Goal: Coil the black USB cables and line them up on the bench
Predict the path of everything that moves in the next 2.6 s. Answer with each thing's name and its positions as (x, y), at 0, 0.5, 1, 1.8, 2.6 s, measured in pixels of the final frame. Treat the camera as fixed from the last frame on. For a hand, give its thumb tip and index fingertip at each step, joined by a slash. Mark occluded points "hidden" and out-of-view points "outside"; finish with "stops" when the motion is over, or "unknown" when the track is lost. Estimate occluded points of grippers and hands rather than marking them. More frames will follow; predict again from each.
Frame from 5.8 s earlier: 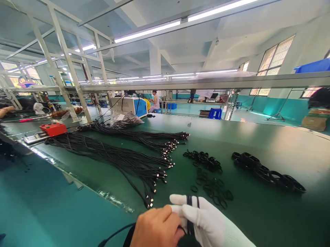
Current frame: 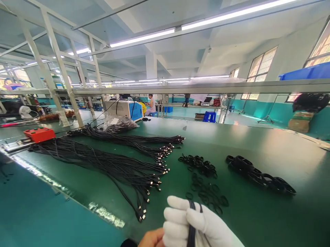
black USB cable: (192, 228) (184, 236) (190, 234) (203, 220) (186, 232)
right hand: (194, 214)/(178, 210) outside unknown

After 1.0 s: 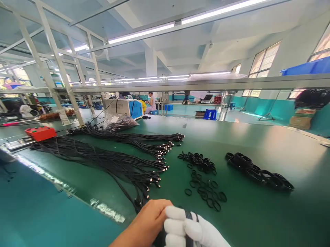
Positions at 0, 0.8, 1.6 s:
black USB cable: (189, 228) (201, 215) (184, 227)
left hand: (172, 205)/(169, 221) (189, 221)/(183, 233) (179, 222)/(176, 219)

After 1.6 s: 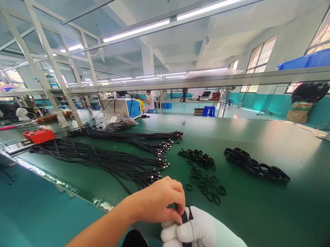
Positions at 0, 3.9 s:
black USB cable: (186, 221) (180, 226)
left hand: (181, 217)/(178, 215) (173, 210)/(173, 221)
right hand: (181, 242)/(176, 228) (184, 218)/(169, 224)

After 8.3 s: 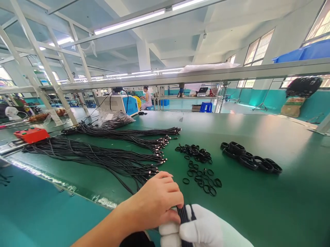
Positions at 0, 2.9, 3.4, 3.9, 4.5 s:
black USB cable: (184, 220) (190, 229) (188, 215) (185, 208) (184, 204)
left hand: (183, 216)/(179, 211) (188, 221)/(195, 221) (176, 202)/(188, 206) (172, 193)/(182, 188) (174, 194)/(177, 191)

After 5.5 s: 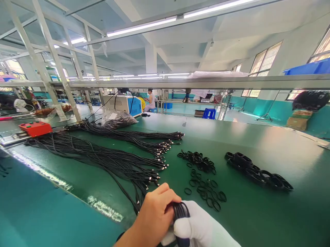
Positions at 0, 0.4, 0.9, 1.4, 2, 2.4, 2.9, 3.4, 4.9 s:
black USB cable: (181, 220) (182, 211) (181, 220) (182, 219) (186, 219) (184, 219) (185, 217) (188, 215) (201, 208)
left hand: (169, 203)/(182, 204) (169, 220)/(174, 206) (169, 211)/(182, 208) (169, 206)/(182, 206) (174, 201)/(178, 198) (170, 207)/(174, 209) (171, 204)/(180, 202) (176, 203)/(187, 196) (182, 215)/(179, 212)
right hand: (172, 230)/(165, 225) (174, 208)/(167, 206) (173, 208)/(164, 210) (173, 209)/(164, 209) (182, 214)/(171, 214) (175, 221)/(166, 219) (174, 221)/(169, 220) (180, 217)/(173, 211) (192, 222)/(192, 214)

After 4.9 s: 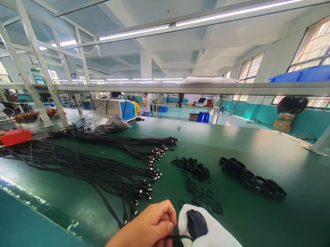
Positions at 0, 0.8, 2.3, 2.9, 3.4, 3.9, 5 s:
black USB cable: (196, 226) (185, 220) (184, 225) (179, 211) (174, 216) (175, 213) (175, 223)
left hand: (176, 236)/(173, 231) outside/(188, 209) (173, 208)/(188, 206) (173, 200)/(181, 195) (177, 200)/(176, 200) (178, 215)/(173, 214) (165, 206)/(177, 208)
right hand: (187, 245)/(187, 233) (173, 235)/(171, 199) (188, 219)/(174, 217) (183, 198)/(169, 205) (173, 227)/(165, 204) (174, 230)/(169, 202) (172, 231)/(166, 209)

